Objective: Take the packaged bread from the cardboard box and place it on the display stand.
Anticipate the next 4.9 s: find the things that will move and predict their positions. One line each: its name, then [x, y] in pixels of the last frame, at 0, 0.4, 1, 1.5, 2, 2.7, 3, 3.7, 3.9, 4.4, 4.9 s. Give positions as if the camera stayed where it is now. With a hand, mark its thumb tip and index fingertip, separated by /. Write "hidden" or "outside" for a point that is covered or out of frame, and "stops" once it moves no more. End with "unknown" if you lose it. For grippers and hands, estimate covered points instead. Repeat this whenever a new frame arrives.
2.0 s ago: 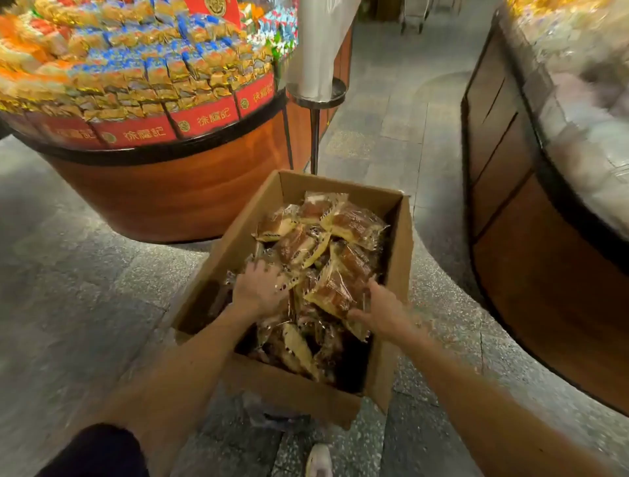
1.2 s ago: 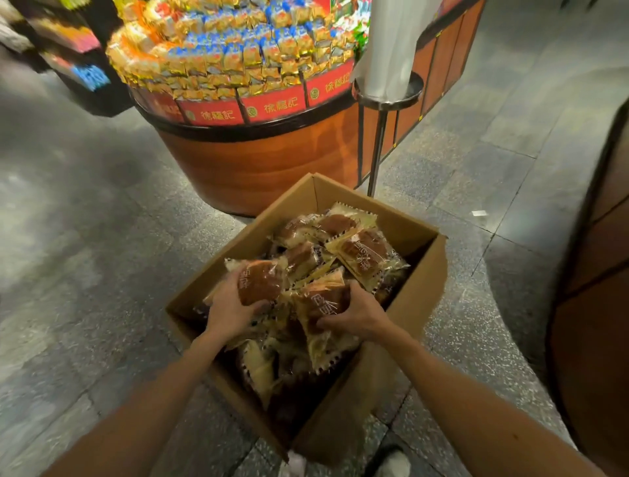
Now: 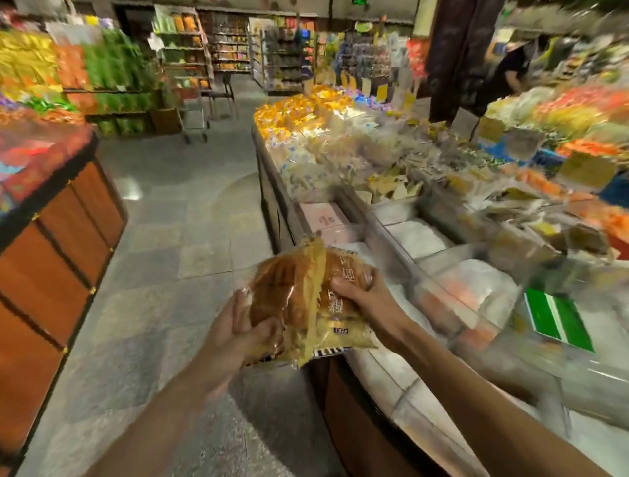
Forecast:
bread bun in yellow wrapper: [285, 298] [324, 215] [366, 178] [389, 166] [424, 191] [427, 200] [422, 179] stops
bread bun in yellow wrapper: [342, 298] [360, 230] [392, 200] [408, 205] [428, 213] [425, 215] [413, 205] [428, 198] [440, 192] [450, 201] [447, 214]
left hand: [284, 328]/[271, 291] [317, 215]/[311, 207] [347, 185]/[355, 182] [392, 159]/[393, 156] [435, 189]/[448, 188] [434, 196]/[450, 191] [426, 181]/[429, 190] [421, 197]/[425, 189] [425, 206]/[436, 189] [447, 204]/[448, 198] [440, 214]/[435, 210]
right hand: [324, 286]/[349, 269] [352, 219]/[372, 219] [389, 195]/[412, 201] [406, 201]/[433, 217] [430, 209]/[453, 225] [425, 209]/[451, 229] [407, 202]/[439, 216] [413, 197]/[406, 218] [439, 196]/[449, 201] [447, 209]/[460, 210] [445, 223]/[465, 232]

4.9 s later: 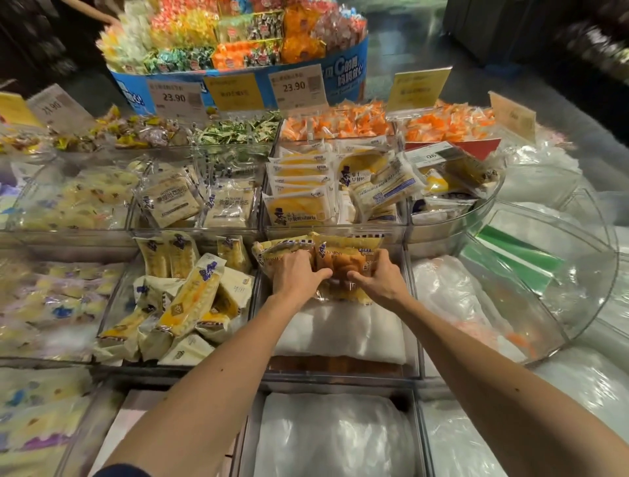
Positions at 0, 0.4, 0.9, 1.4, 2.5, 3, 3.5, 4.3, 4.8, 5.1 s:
bread bun in yellow wrapper: hidden hidden hidden hidden hidden hidden hidden outside [428, 330] [391, 265]
bread bun in yellow wrapper: hidden hidden hidden hidden hidden hidden hidden outside [312, 447] [302, 390]
left hand: [331, 270]/[312, 266] [335, 270]/[322, 278] outside unknown
right hand: [348, 274]/[370, 257] [372, 307]/[393, 289] outside unknown

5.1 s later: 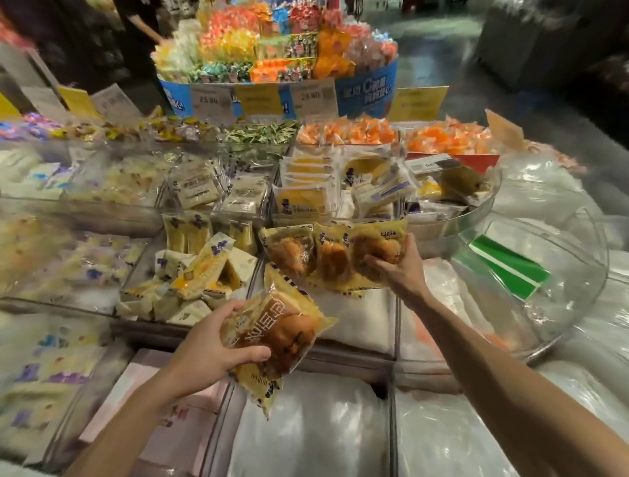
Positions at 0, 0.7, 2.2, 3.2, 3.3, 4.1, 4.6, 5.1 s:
bread bun in yellow wrapper: [278, 334] [282, 303] [285, 299] [283, 323] stops
left hand: [269, 354]/[256, 311] [276, 322]/[270, 285] [273, 298]/[278, 277] [272, 301]/[265, 297] [280, 309]/[268, 308] unknown
right hand: [365, 263]/[388, 241] [368, 258]/[399, 263] [280, 313]/[290, 296] [288, 335]/[312, 316] [307, 367]/[321, 351] unknown

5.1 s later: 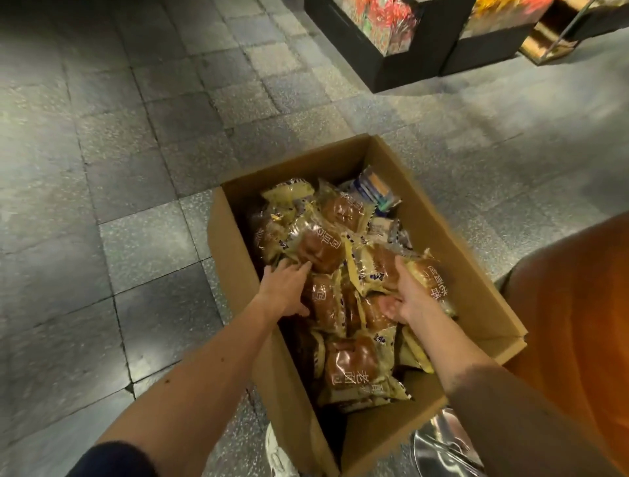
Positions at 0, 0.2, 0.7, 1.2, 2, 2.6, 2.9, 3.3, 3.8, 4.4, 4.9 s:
bread bun in yellow wrapper: [320, 300] [322, 303] [324, 283] [154, 434] hidden hidden hidden hidden hidden hidden hidden
bread bun in yellow wrapper: [374, 266] [373, 263] [374, 257] [292, 282] hidden hidden hidden hidden hidden hidden hidden
left hand: [307, 313]/[307, 259] [312, 322]/[311, 271] [325, 306]/[307, 258] [186, 418]/[149, 354] unknown
right hand: [390, 256]/[380, 280] [383, 256]/[381, 281] [372, 258]/[390, 260] [287, 288]/[309, 243] unknown

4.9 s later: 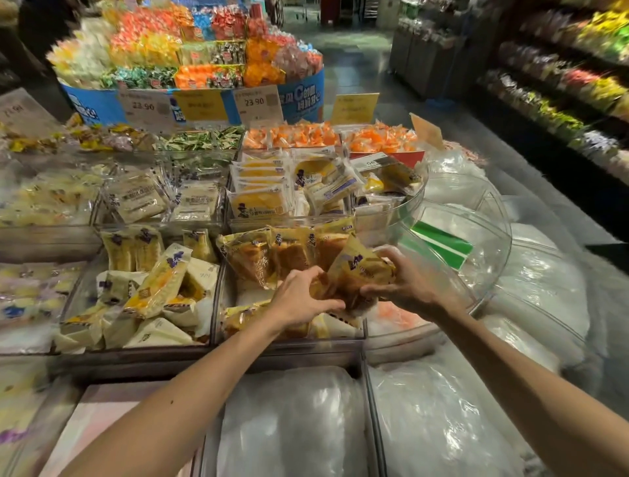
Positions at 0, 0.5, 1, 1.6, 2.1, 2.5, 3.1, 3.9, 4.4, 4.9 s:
bread bun in yellow wrapper: [354, 277] [329, 304] [335, 316] [340, 320] stops
left hand: [345, 302]/[326, 276] [313, 324]/[307, 299] [327, 314]/[330, 302] [408, 300]/[396, 303] unknown
right hand: [364, 295]/[370, 264] [339, 317]/[330, 276] [336, 342]/[334, 300] [480, 366]/[481, 333] outside unknown

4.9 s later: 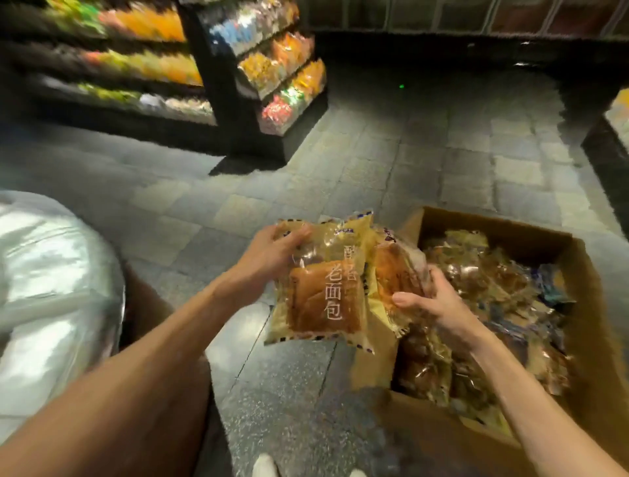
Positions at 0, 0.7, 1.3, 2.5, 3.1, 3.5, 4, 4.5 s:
bread bun in yellow wrapper: [319, 287] outside outside outside outside outside hidden hidden
bread bun in yellow wrapper: [396, 278] outside outside outside outside outside outside hidden
left hand: [311, 227]/[316, 239] outside unknown
right hand: [392, 304]/[401, 270] outside outside outside outside outside outside outside

